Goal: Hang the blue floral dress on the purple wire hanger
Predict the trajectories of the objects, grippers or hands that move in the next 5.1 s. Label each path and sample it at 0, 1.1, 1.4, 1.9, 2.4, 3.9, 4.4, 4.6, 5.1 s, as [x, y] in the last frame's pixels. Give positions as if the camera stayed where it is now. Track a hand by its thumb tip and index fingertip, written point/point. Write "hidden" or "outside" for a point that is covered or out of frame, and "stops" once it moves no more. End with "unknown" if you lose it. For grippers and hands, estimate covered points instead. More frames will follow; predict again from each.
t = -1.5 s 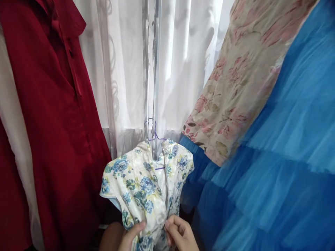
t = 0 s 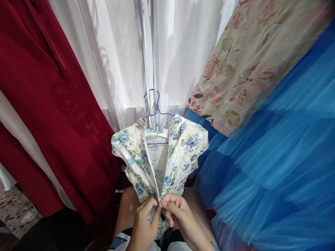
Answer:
blue floral dress: [162, 174] [156, 171] [158, 167] [166, 162] [155, 160] [171, 169] [171, 176] [171, 189] [167, 202]
left hand: [160, 206]/[159, 216] [166, 223]/[174, 218] [176, 214]/[182, 218] [163, 133]/[163, 137] [99, 128]/[101, 132] [146, 158]/[147, 155] [154, 172]/[151, 172] [156, 181]/[157, 179] [169, 187]/[171, 171]
right hand: [164, 200]/[162, 210] [167, 128]/[165, 134] [171, 133]/[169, 138] [166, 134]/[165, 141] [156, 164]/[157, 169] [169, 154]/[167, 159] [180, 179]/[181, 186] [173, 194]/[175, 196] [171, 217]/[163, 203]

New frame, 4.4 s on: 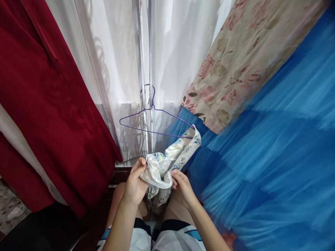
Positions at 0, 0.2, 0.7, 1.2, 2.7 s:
blue floral dress: [163, 171] [162, 182] [158, 194] [186, 211] [158, 198]
left hand: [146, 166]/[143, 166] [148, 175]/[149, 173] [160, 180]/[163, 166] [166, 201]/[166, 185] [118, 168]/[121, 163]
right hand: [171, 174]/[172, 180] [164, 187]/[166, 189] [160, 207]/[154, 196] [207, 199]/[189, 183] [182, 185]/[189, 193]

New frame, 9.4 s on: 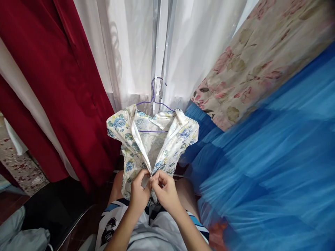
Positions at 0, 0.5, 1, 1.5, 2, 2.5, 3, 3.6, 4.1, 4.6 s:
blue floral dress: [151, 152] [148, 151] [144, 153] [146, 148] [149, 152] [142, 143] [157, 151] [162, 173] [174, 187] [178, 163]
left hand: [153, 178]/[153, 176] [149, 175]/[147, 183] [150, 176]/[149, 180] [151, 170]/[152, 169] [153, 117]/[156, 117] unknown
right hand: [150, 178]/[154, 186] [147, 169]/[148, 180] [151, 134]/[149, 142] [157, 111]/[154, 120] [155, 119]/[153, 128] [147, 144]/[151, 153] [155, 152]/[156, 141] [165, 163]/[163, 164] [182, 174]/[181, 176] [199, 123]/[199, 125]

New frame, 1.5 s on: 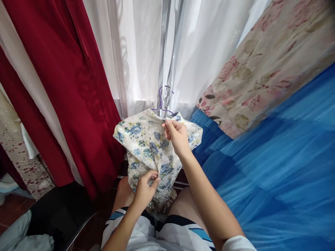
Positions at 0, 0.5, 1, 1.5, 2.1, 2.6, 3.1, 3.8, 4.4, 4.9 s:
blue floral dress: [154, 155] [159, 159] [150, 150] [164, 158] [170, 181] [183, 196] [187, 171] [166, 160] [163, 156] [163, 154]
purple wire hanger: [161, 110] [161, 110] [161, 110] [161, 110] [161, 110] [161, 110] [161, 110] [158, 119] [161, 114] [163, 111]
left hand: [159, 177]/[159, 176] [163, 124]/[165, 124] unknown
right hand: [166, 119]/[163, 128] [164, 127]/[162, 135] [155, 151]/[159, 160] [162, 158]/[163, 147] [173, 171]/[170, 172] [192, 183]/[190, 185] [208, 131]/[207, 132] [182, 123]/[175, 117] unknown

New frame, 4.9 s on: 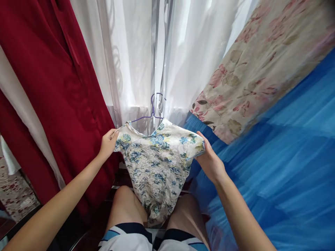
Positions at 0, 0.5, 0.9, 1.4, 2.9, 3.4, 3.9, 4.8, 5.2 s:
blue floral dress: [157, 164] [158, 161] [162, 162] [154, 167] [151, 163] [155, 170] [146, 172] [159, 172] [159, 172]
purple wire hanger: [153, 121] [148, 115] [149, 114] [129, 123] [166, 115] [172, 122] [163, 123] stops
left hand: [119, 132]/[120, 133] [124, 129]/[124, 130] [132, 127]/[134, 125] [134, 123]/[135, 127] unknown
right hand: [203, 143]/[194, 134] [205, 121]/[197, 109] [201, 112]/[192, 105] [172, 142]/[162, 129] [188, 139]/[191, 116] [192, 145]/[199, 125] [188, 148]/[187, 123] [172, 191]/[174, 198] [173, 190]/[177, 198]

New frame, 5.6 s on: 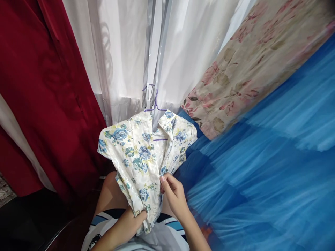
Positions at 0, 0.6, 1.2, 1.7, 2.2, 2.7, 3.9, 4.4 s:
blue floral dress: [147, 165] [147, 167] [146, 164] [145, 163] [147, 162] [146, 157] [146, 160] [147, 159]
left hand: [146, 210]/[149, 194] [146, 215]/[149, 199] [145, 210]/[148, 197] [145, 206]/[148, 190] [130, 187]/[129, 177] [146, 182]/[147, 184] [145, 197]/[145, 200] [147, 198]/[147, 201]
right hand: [162, 180]/[162, 190] [161, 182]/[163, 192] [157, 182]/[158, 192] [159, 181]/[157, 190] [162, 179]/[159, 188] [146, 176]/[144, 186] [152, 132]/[149, 140] [152, 135]/[149, 142]

